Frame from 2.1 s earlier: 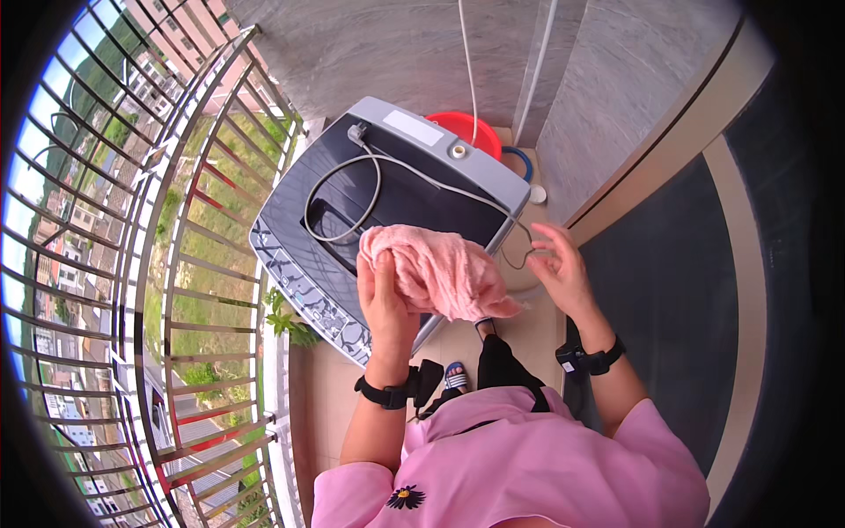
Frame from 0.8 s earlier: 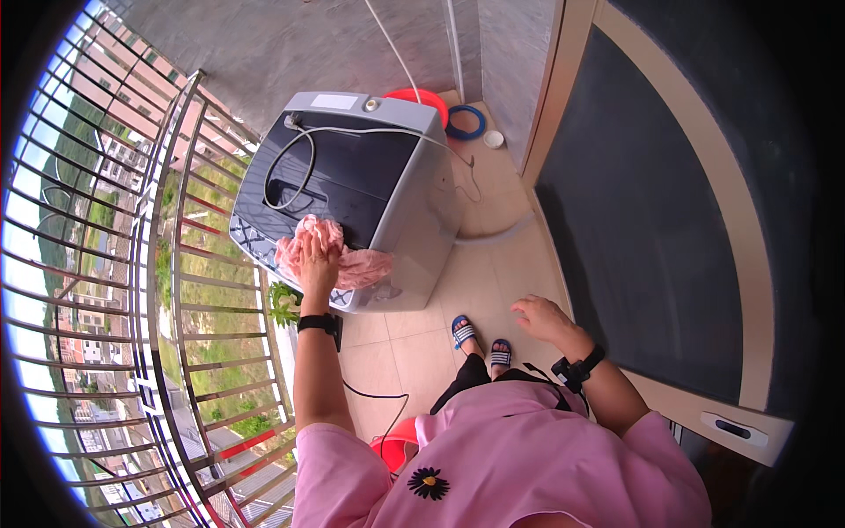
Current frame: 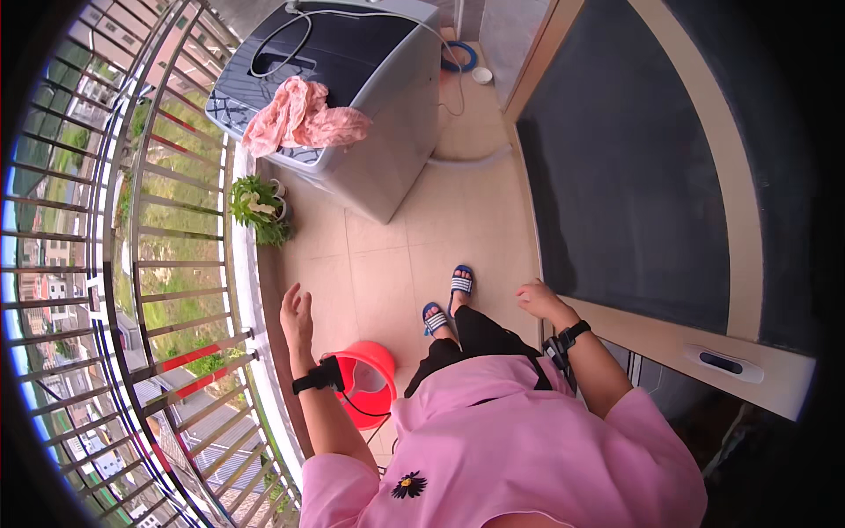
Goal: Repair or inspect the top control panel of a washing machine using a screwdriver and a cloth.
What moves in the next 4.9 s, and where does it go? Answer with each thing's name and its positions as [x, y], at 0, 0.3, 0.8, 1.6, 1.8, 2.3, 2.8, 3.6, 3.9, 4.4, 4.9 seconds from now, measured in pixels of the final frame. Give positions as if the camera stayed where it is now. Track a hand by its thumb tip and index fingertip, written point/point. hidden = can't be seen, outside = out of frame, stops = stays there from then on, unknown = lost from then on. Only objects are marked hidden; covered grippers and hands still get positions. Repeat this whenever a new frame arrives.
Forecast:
left hand: [304, 295]/[295, 286] [301, 349]/[293, 341] [391, 440]/[378, 434] [407, 498]/[393, 492] [419, 510]/[405, 505] [526, 475]/[510, 472] [582, 463]/[567, 461] [636, 433]/[623, 434] [686, 358]/[673, 357] [710, 259]/[701, 257] [731, 209]/[726, 208]
right hand: [519, 303]/[517, 294] [523, 312]/[522, 304] [539, 341]/[536, 338] [568, 373]/[564, 367] [575, 375]/[572, 371] [595, 384]/[589, 380] [637, 391]/[630, 386] [683, 334]/[678, 331] [710, 290]/[707, 288] [727, 235]/[724, 234] [735, 203]/[733, 202]

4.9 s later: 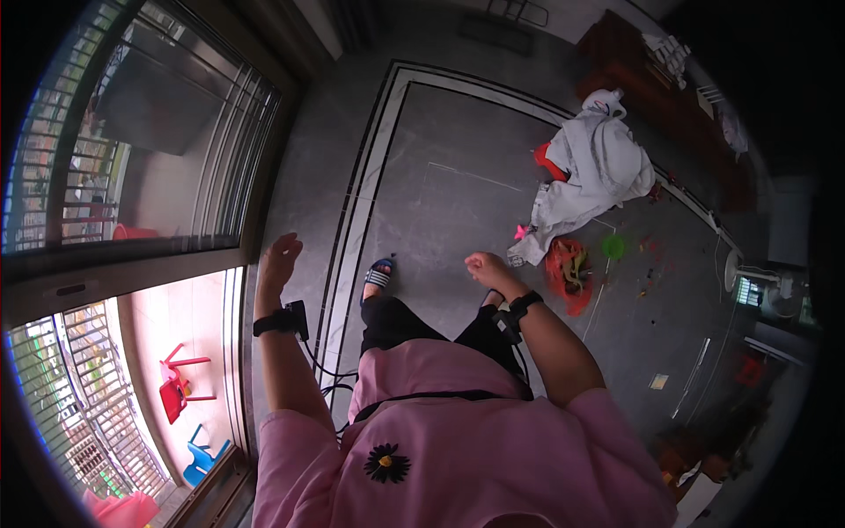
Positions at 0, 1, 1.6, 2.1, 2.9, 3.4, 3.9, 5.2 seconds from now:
left hand: [297, 245]/[292, 237] [590, 386]/[577, 379] [701, 297]/[693, 290] [734, 227]/[728, 223] [743, 189]/[740, 184] [720, 186]/[718, 182] [724, 182]/[721, 179] [722, 190]/[720, 186]
right hand: [467, 267]/[465, 263] [656, 325]/[652, 322] [710, 310]/[707, 307] [740, 270]/[738, 266] [754, 222]/[752, 220] [744, 210]/[742, 208] stops

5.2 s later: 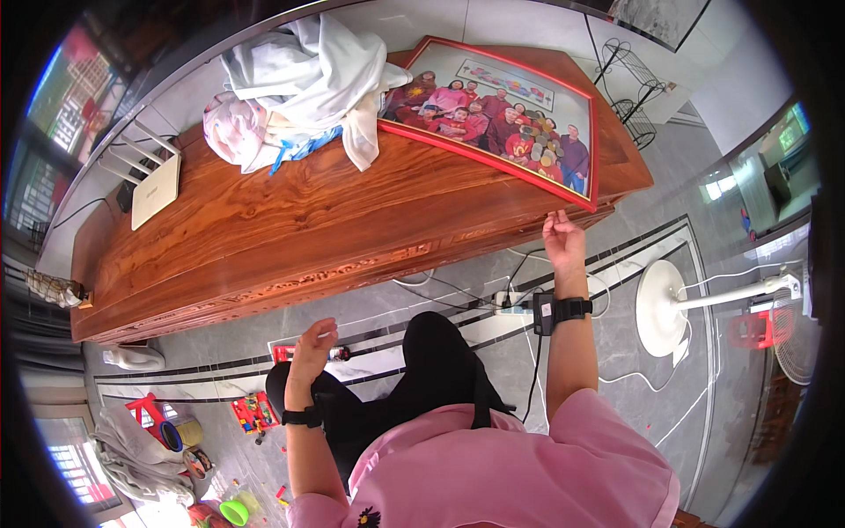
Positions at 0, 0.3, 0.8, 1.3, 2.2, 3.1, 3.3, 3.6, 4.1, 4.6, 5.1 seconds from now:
small carved wooden drawer: [554, 220] [553, 228] [555, 274] [556, 284] [550, 251] [532, 234] stops
left hand: [333, 335]/[330, 324] [338, 334]/[335, 323] [362, 337]/[360, 324] [362, 340]/[360, 326] [329, 328]/[323, 313] [303, 294]/[305, 282] [311, 298]/[305, 284] [318, 310]/[307, 281] [307, 305]/[304, 281] [273, 315]/[271, 294] [270, 314]/[268, 298]
right hand: [555, 227]/[555, 211] [559, 243]/[561, 223] [583, 312]/[582, 296] [582, 323]/[585, 308] [563, 285]/[568, 266] [534, 245]/[539, 226] [514, 271]/[518, 251] [489, 285]/[486, 269] [375, 305]/[361, 290] [323, 304]/[313, 280] [309, 297]/[309, 277]

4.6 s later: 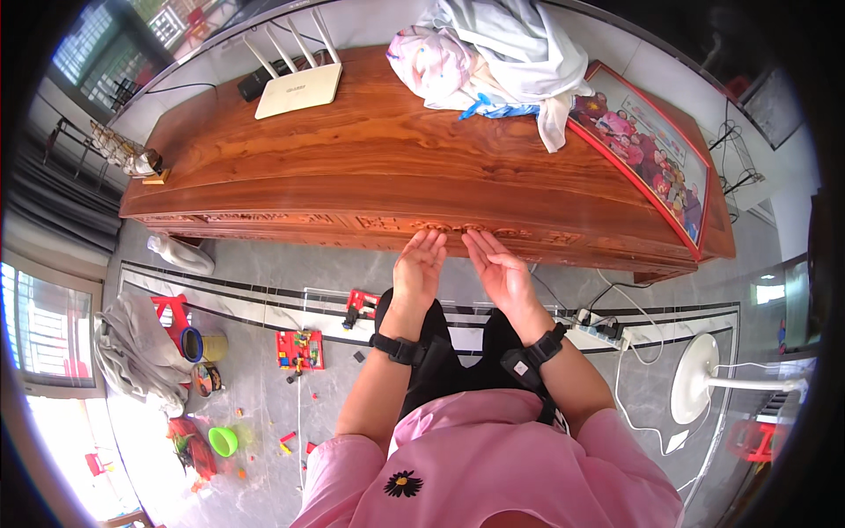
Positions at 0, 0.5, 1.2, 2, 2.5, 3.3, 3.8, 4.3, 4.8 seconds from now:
left hand: [426, 251]/[422, 231] [410, 251]/[404, 236] [418, 248]/[418, 233] [423, 251]/[421, 236] [440, 250]/[445, 239] [461, 245]/[460, 234] [452, 240]/[458, 232] [418, 243]/[406, 235] [364, 245]/[339, 225]
right hand: [490, 256]/[479, 231] [473, 245]/[474, 227] [473, 246]/[476, 226] [473, 255]/[478, 228] [534, 259]/[535, 248] [568, 268]/[582, 246] [518, 254]/[498, 242] [489, 235]/[474, 226] [478, 238]/[471, 226]

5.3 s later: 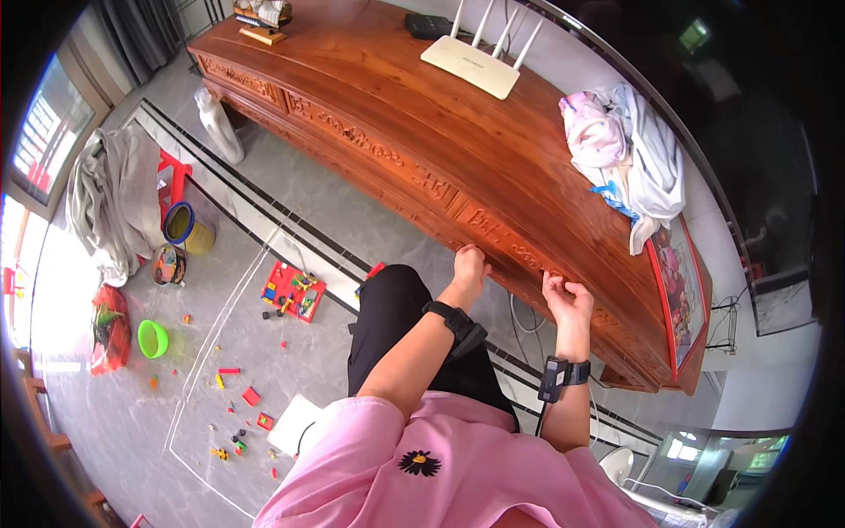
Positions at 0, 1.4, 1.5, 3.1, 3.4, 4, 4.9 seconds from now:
wide carved wooden drawer: [359, 140] [359, 140] [355, 137] [329, 196] [329, 196] [329, 196] [336, 190]
left hand: [476, 254]/[477, 247] [354, 151]/[352, 140] [349, 145]/[346, 134] [280, 193]/[254, 176] [330, 164]/[284, 129] [364, 165]/[329, 163] [303, 235]/[311, 230]
right hand: [566, 281]/[558, 272] [568, 318]/[566, 307] [569, 321]/[567, 311] [533, 315]/[532, 303] [538, 320]/[540, 309] [535, 320]/[535, 311] [532, 316]/[530, 311]

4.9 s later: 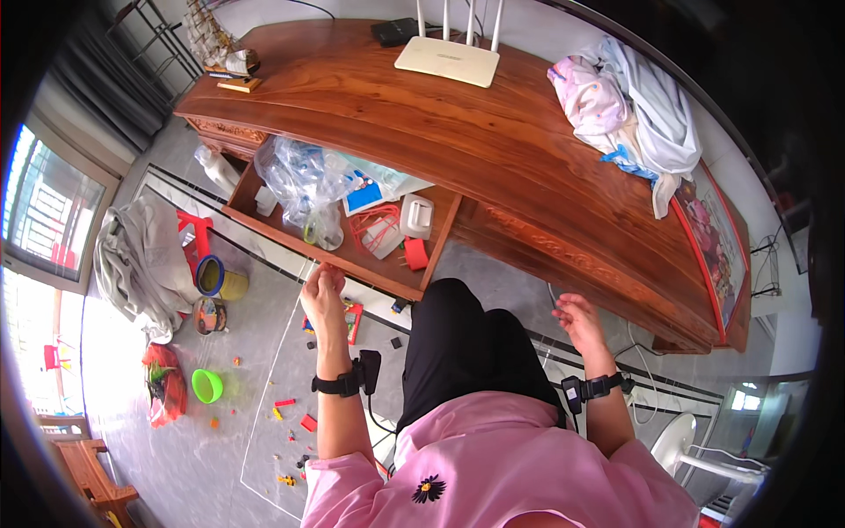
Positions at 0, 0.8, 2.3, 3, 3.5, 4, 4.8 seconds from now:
wide carved wooden drawer: [343, 222] [369, 174] [354, 186] stops
left hand: [320, 272]/[328, 265] [383, 189]/[376, 171] [535, 262]/[534, 251] [500, 332]/[489, 320] [580, 438]/[559, 421] [736, 480]/[721, 462] unknown
right hand: [564, 306]/[562, 300] [586, 290]/[586, 271] [585, 277]/[585, 259] [587, 349]/[586, 339] [677, 443]/[670, 431] unknown

